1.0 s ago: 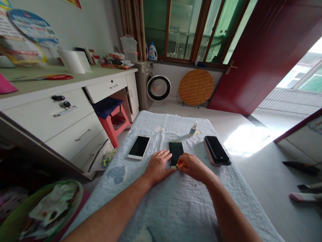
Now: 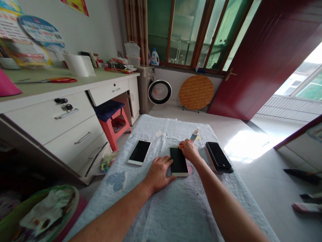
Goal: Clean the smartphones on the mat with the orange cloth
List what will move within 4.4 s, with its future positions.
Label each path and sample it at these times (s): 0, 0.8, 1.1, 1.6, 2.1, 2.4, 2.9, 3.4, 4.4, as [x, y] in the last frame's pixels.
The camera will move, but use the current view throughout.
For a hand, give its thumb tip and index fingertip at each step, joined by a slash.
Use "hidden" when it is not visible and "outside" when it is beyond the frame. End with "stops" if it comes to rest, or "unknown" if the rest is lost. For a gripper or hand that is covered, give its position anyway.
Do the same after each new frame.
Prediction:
small orange cloth: [181, 147] [181, 144] [178, 144] [171, 144] [183, 145] [186, 152] [188, 170] [187, 162] [170, 144]
right hand: [182, 146]/[179, 148] [182, 145]/[180, 145] [179, 144]/[176, 146] [172, 145]/[169, 147] [184, 145]/[181, 147] [186, 151]/[184, 154] [190, 169]/[188, 173] [189, 161]/[186, 164] [172, 145]/[168, 146]

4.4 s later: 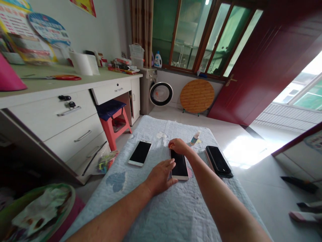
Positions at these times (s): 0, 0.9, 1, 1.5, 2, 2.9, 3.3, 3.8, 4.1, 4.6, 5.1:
small orange cloth: [171, 147] [186, 158] [188, 165] [193, 184] [184, 183] [187, 183] [180, 182] [173, 177] [183, 168] [174, 164] [171, 161]
left hand: [176, 181]/[177, 165] [178, 181]/[178, 164] [177, 181]/[177, 164] [177, 181]/[176, 165] [174, 173]/[177, 164] [174, 173]/[177, 164] [174, 172]/[177, 165] [171, 171]/[176, 164] [172, 171]/[178, 169] [180, 188]/[185, 181] [181, 194]/[187, 183]
right hand: [172, 147]/[168, 148] [187, 159]/[186, 161] [188, 164]/[187, 168] [191, 184]/[188, 188] [187, 182]/[183, 185] [190, 182]/[185, 185] [181, 181]/[179, 186] [174, 177]/[172, 178] [184, 168]/[181, 169] [177, 164]/[171, 166] [171, 162]/[169, 166]

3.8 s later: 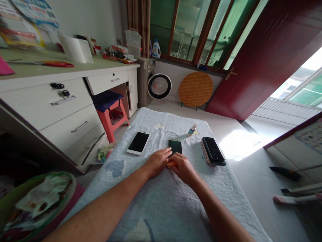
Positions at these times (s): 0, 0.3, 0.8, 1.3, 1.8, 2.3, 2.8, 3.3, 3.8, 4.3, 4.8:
white and gold smartphone: [175, 149] [175, 152] [172, 149] [173, 157] [174, 156] [173, 145] [174, 153] [174, 152] [173, 152] [176, 154] [176, 153]
small orange cloth: [170, 164] [180, 157] [171, 153] [168, 150] [166, 148] [166, 162] [165, 141] [170, 138] [175, 152] [180, 148] [185, 156]
left hand: [168, 160]/[173, 153] [169, 159]/[174, 157] [176, 174]/[181, 168] [177, 179]/[183, 170] [177, 182]/[182, 170] [177, 183]/[183, 168] [184, 185]/[182, 168] [184, 186]/[184, 168] [182, 184]/[184, 170] [180, 183]/[181, 179] [176, 168]/[174, 154]
right hand: [171, 164]/[169, 165] [180, 157]/[178, 158] [174, 153]/[168, 155] [168, 152]/[166, 155] [168, 148]/[166, 152] [168, 162]/[167, 166] [167, 142]/[165, 145] [173, 138]/[169, 139] [177, 154]/[174, 156] [181, 150]/[177, 150] [187, 155]/[183, 156]

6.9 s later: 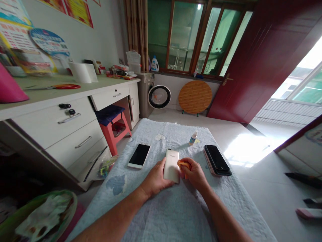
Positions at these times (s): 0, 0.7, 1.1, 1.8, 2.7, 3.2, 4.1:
small orange cloth: [182, 165] [177, 167] [173, 173] [172, 176] [169, 178] [184, 181] [170, 180]
left hand: [174, 183]/[172, 160] [172, 185]/[169, 159] [173, 185]/[171, 162] [174, 182]/[171, 169] [173, 184]/[173, 168] [172, 184]/[172, 166] [167, 173]/[173, 166]
right hand: [181, 166]/[180, 164] [179, 169]/[174, 169] [174, 172]/[171, 174] [176, 178]/[172, 179] [170, 178]/[166, 181] [187, 184]/[183, 182] [172, 181]/[169, 181]

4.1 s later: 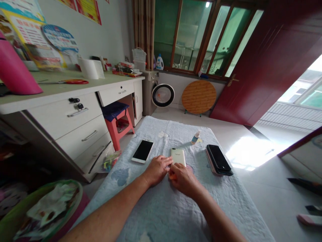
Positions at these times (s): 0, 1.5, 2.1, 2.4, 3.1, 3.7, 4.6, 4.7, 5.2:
white and gold smartphone: [178, 159] [178, 164] [178, 163] [178, 163] [178, 164] [179, 165] [179, 166] stops
small orange cloth: [172, 175] [183, 150] [187, 171] [186, 172] [178, 148] [171, 148] [172, 148] hidden hidden
left hand: [169, 169]/[175, 163] [176, 182]/[175, 163] [176, 181]/[175, 162] stops
right hand: [174, 177]/[171, 176] [184, 149]/[182, 150] [188, 171]/[185, 171] [187, 172]/[186, 173] [179, 148]/[176, 149] [172, 150]/[169, 150] [173, 149]/[172, 150] [173, 148]/[171, 149] [171, 156]/[171, 156]

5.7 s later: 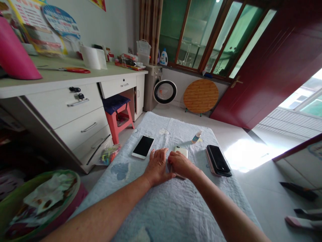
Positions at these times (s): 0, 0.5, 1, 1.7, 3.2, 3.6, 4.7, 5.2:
white and gold smartphone: [182, 154] [181, 156] [180, 162] [179, 161] [180, 163] [179, 157] [180, 162] [181, 158]
small orange cloth: hidden [172, 171] [183, 150] [179, 161] [183, 151] [178, 163] [186, 159] [178, 174]
left hand: [174, 175]/[170, 150] [175, 175]/[177, 160] [176, 177]/[177, 162] [178, 178]/[178, 164] [177, 178]/[178, 162] [178, 177]/[179, 162] [177, 177]/[178, 163] [177, 172]/[178, 164]
right hand: [171, 165]/[170, 166] [175, 172]/[171, 174] [183, 149]/[180, 149] [180, 161]/[176, 162] [184, 151]/[180, 150] [181, 164]/[174, 164] [187, 160]/[183, 158] [179, 174]/[175, 176]

